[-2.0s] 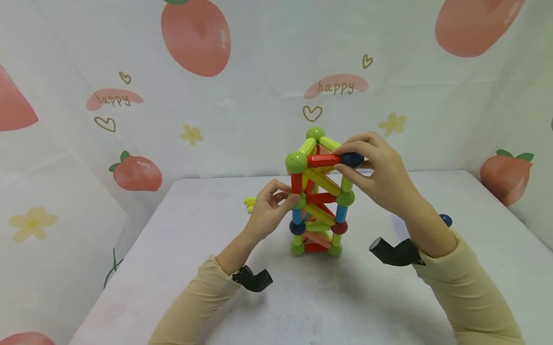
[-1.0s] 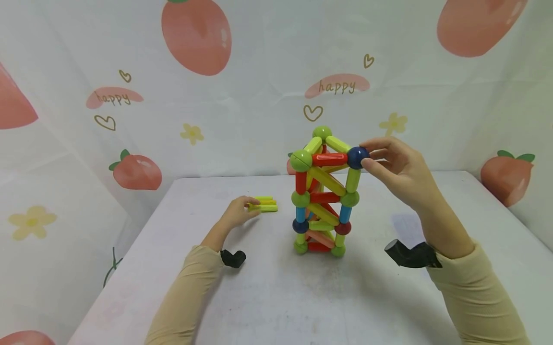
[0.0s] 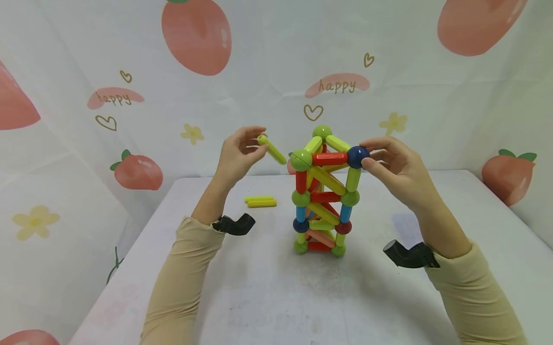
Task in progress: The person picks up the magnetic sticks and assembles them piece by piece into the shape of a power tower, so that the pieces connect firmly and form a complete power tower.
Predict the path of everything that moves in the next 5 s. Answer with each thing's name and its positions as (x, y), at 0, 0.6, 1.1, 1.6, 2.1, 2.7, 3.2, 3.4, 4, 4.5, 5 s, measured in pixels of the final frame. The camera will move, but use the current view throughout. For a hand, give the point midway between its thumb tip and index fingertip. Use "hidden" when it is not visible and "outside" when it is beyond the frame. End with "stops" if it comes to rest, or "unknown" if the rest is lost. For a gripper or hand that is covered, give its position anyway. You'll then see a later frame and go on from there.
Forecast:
long lime-green magnetic stick: (272, 149) (301, 107) (320, 112) stops
long yellow magnetic stick: (262, 203) (262, 203) (262, 203) (262, 203) (262, 203) (262, 203) (267, 187) (271, 158) (302, 120) (314, 120) (314, 121)
left hand: (263, 140) (289, 96) (316, 99) (306, 117) (265, 178) (253, 206) (255, 194) (263, 171) (294, 143) (303, 142) (291, 140)

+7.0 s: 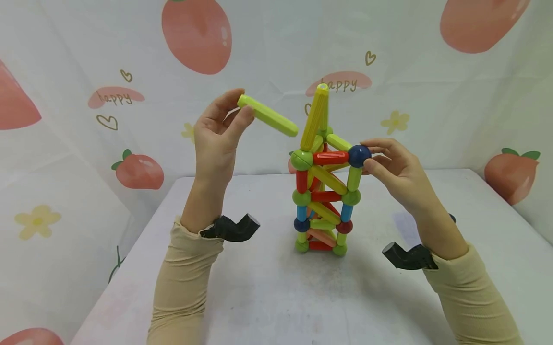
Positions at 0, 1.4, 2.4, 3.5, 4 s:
long lime-green magnetic stick: (269, 116) (344, 122) stops
dark blue magnetic ball: (452, 218) (452, 218) hidden hidden (392, 117)
left hand: (247, 103) (305, 123) (303, 149) unknown
right hand: (364, 155) (354, 144) (384, 151) unknown

